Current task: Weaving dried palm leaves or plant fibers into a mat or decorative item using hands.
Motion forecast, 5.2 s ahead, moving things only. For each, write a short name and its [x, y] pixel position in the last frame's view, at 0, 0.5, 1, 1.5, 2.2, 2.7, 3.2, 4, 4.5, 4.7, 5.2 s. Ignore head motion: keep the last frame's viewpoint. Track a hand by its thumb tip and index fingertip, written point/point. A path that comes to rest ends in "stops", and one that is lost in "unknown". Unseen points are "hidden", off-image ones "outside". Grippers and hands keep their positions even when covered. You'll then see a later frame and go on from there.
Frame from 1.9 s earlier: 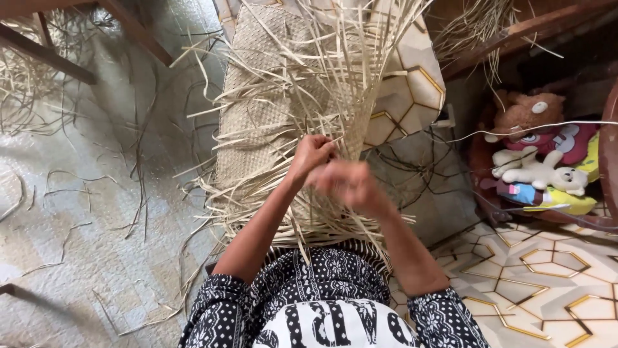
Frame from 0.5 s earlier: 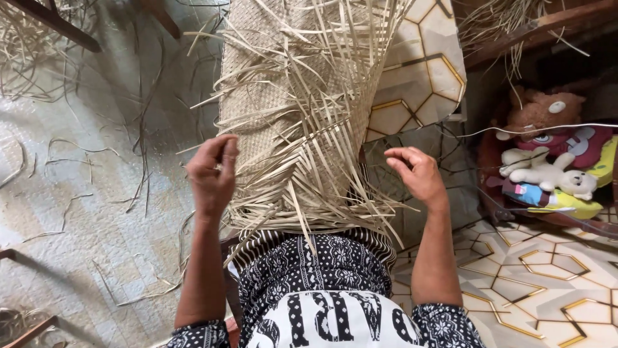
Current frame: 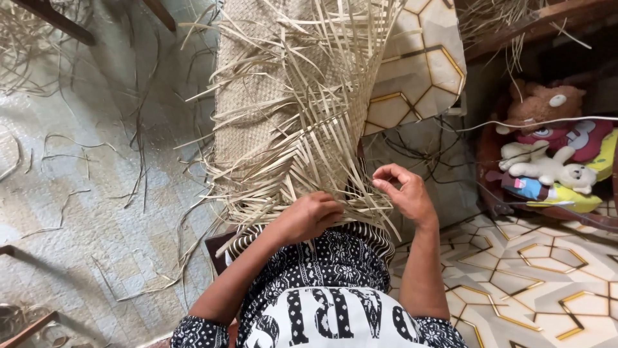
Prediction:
long dried palm leaf strip: hidden hidden hidden hidden hidden hidden [426, 155] [277, 125] [271, 119] [269, 117] [264, 111]
left hand: [339, 215]/[342, 212] [347, 215]/[346, 212] [383, 199]/[388, 195] [368, 228]/[366, 224] [369, 230]/[369, 225] [367, 231]/[368, 225] [379, 220]/[385, 219] [320, 159]/[330, 157] unknown
right hand: [374, 184]/[374, 177] [390, 211]/[389, 208] [393, 215]/[396, 217] [415, 195]/[409, 189] [415, 212]/[412, 211] [391, 168]/[390, 181] [411, 169]/[410, 166] [371, 176]/[369, 178] [385, 172]/[382, 170] [416, 166]/[414, 166] [370, 171]/[362, 165]

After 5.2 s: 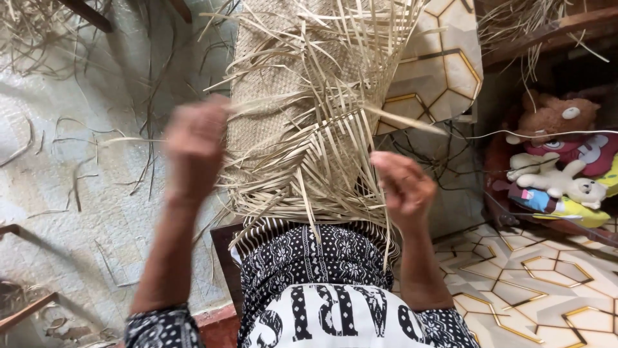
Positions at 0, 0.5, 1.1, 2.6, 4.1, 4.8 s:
long dried palm leaf strip: [280, 101] [326, 185] [332, 166] [326, 169] [283, 129] [346, 115]
left hand: [207, 119]/[219, 102] [323, 196]/[326, 181] [286, 184]/[291, 189] [326, 175]/[327, 172] [235, 123]/[248, 128] [307, 124]/[309, 124]
right hand: [381, 166]/[374, 160] [331, 185]/[328, 182] [386, 145]/[384, 145] [328, 168]/[328, 167] [328, 122]/[337, 124] [391, 111]/[389, 110]

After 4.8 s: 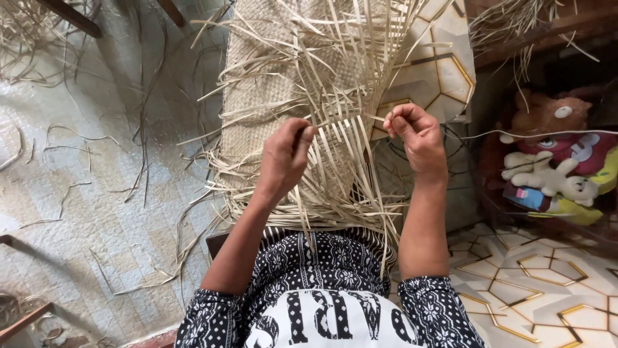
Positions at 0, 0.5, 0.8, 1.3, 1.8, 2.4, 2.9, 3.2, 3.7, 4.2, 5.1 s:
long dried palm leaf strip: [348, 119] [336, 136] [331, 159] [329, 128] [378, 113] [390, 114] [386, 115] [385, 115] [386, 116] [388, 120] [317, 130]
left hand: [309, 129]/[311, 128] [309, 149]/[316, 144] [329, 165]/[331, 162] [309, 149]/[310, 146] [338, 125]/[335, 125] [358, 112]/[351, 115] [354, 110]/[348, 113] [354, 114]/[353, 117] [353, 114]/[358, 105] [351, 108]/[359, 97] [315, 119]/[310, 120]
right hand: [393, 116]/[392, 115] [356, 144]/[355, 132] [335, 165]/[331, 159] [347, 127]/[346, 115] [370, 111]/[376, 109] [375, 110]/[383, 108] [372, 111]/[381, 109] [372, 111]/[382, 110] [372, 112]/[381, 110] [366, 114]/[372, 113] [295, 170]/[291, 168]

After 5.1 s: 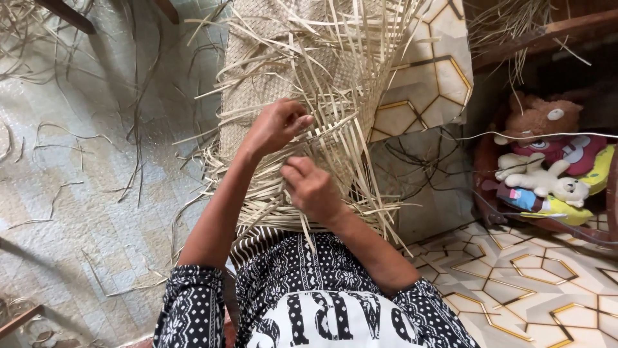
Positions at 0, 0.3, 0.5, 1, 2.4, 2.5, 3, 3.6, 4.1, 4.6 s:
long dried palm leaf strip: [314, 130] [321, 143] [325, 141] [348, 118] [295, 131] [294, 133] [278, 136] [254, 150] [315, 253] [303, 304]
left hand: [312, 120]/[307, 120] [344, 118]/[336, 120] [345, 119]/[336, 116] [336, 128]/[331, 124] [256, 144]/[255, 149] [254, 147]/[254, 151] [223, 155]/[225, 154] [163, 186]/[167, 181] [265, 263]/[254, 273] [3, 332]/[12, 339]
right hand: [292, 171]/[287, 169] [283, 177]/[277, 175] [284, 179]/[277, 176] [352, 116]/[348, 111] [337, 121]/[341, 120] [337, 122]/[341, 120] [336, 120]/[340, 119] [336, 112]/[333, 111] [362, 248]/[357, 247] [596, 264]/[593, 276]

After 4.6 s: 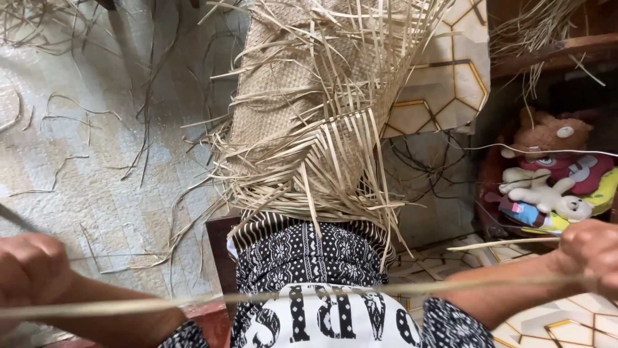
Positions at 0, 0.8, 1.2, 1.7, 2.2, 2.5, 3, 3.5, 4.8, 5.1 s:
long dried palm leaf strip: [309, 294] [304, 239] [331, 244] stops
left hand: [9, 298]/[16, 307] [126, 177]/[119, 179] [330, 126]/[319, 131] [327, 128]/[333, 124] [330, 127]/[333, 132] [339, 130]/[339, 132] [338, 130]/[339, 130] [333, 131]/[335, 132] [351, 125]/[347, 134] [344, 130]/[342, 132]
right hand: [600, 273]/[596, 285] [430, 243]/[429, 239] [390, 156]/[391, 148] [330, 113]/[332, 112] [339, 140]/[339, 136] [346, 137]/[352, 137] [346, 114]/[342, 113] [339, 115]/[342, 121] [349, 118]/[352, 123] [349, 102]/[355, 97]

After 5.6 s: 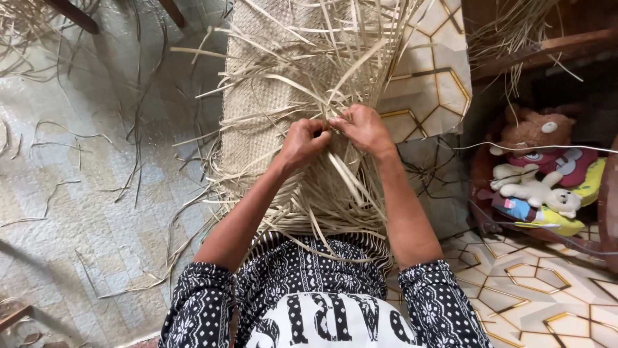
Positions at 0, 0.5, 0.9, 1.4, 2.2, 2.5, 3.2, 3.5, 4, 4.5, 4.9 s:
left hand: [329, 139]/[330, 143] [335, 133]/[332, 141] [337, 132]/[330, 142] [339, 144]/[333, 145] [343, 145]/[340, 147] [335, 154]/[341, 147] [340, 146]/[340, 145] [344, 146]/[343, 147] [335, 158]/[340, 154] [342, 149]/[340, 155] [345, 139]/[340, 145]
right hand: [335, 125]/[343, 131] [346, 133]/[351, 139] [342, 143]/[347, 148] [339, 133]/[348, 131] [350, 157]/[352, 158] [347, 129]/[349, 135] [353, 150]/[360, 152] [351, 155]/[355, 153] [346, 140]/[353, 142] [345, 133]/[348, 132] [356, 148]/[360, 151]

